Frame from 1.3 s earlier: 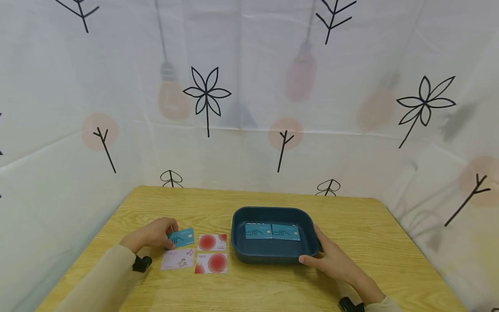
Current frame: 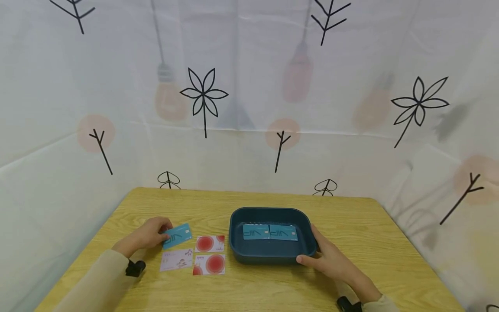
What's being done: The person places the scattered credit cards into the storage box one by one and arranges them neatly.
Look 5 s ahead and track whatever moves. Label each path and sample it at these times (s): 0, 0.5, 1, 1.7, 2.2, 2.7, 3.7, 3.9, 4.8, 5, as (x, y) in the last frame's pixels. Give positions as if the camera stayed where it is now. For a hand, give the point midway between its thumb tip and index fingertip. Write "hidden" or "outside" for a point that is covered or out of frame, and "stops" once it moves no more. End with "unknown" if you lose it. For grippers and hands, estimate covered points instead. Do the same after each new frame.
teal VIP card: (177, 237) (178, 235) (182, 230) (194, 224) (205, 216) (215, 207) (244, 212) (250, 216) (273, 235) (276, 238)
left hand: (177, 235) (177, 232) (181, 227) (194, 220) (206, 213) (216, 205) (245, 210) (250, 214) (275, 231) (278, 234)

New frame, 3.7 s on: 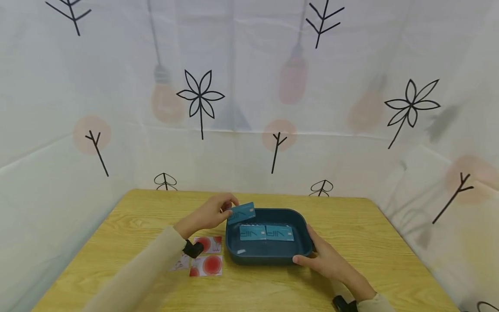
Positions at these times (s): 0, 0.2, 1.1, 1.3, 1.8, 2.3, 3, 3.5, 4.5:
teal VIP card: (241, 213) (246, 217) (269, 235) (272, 238) (279, 241) (282, 243) (284, 246) stops
left hand: (242, 210) (247, 214) (271, 232) (274, 235) (281, 239) (284, 242) stops

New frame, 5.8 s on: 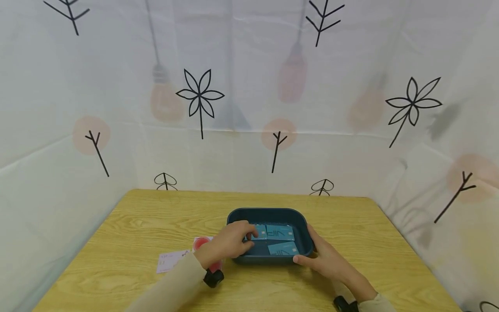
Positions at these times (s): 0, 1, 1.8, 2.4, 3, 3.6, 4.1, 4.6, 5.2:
left hand: (263, 242) (224, 236) (210, 243) stops

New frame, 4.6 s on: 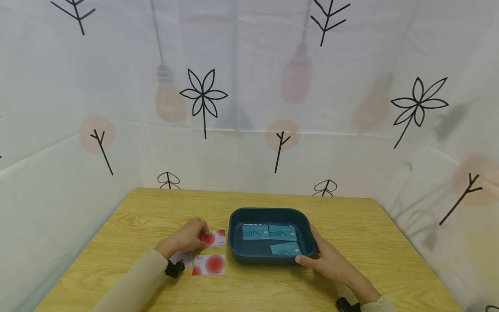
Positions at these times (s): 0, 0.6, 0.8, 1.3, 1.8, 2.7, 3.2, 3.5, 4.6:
white card with red circle: (211, 238) (213, 238) (213, 238) (214, 237) (213, 238) (213, 236) (209, 228) (209, 221) (236, 217)
left hand: (213, 242) (216, 241) (217, 241) (217, 239) (214, 236) (213, 232) (209, 226) (208, 220) (235, 215)

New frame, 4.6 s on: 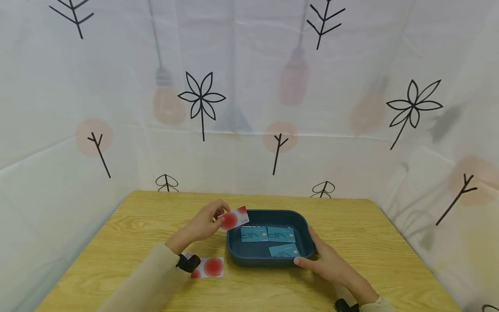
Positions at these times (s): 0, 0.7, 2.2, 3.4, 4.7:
white card with red circle: (235, 218) (245, 224) (253, 243) (254, 246) (253, 249)
left hand: (233, 216) (245, 221) (258, 237) (257, 240) (256, 243)

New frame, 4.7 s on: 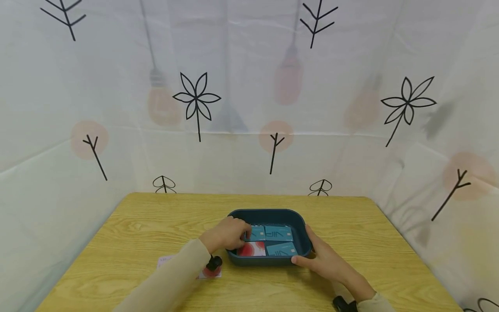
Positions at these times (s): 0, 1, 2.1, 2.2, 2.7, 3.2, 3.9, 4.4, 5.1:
left hand: (254, 243) (254, 240) (226, 236) (223, 238) (211, 247) (201, 257) (186, 266) (181, 265) (181, 265)

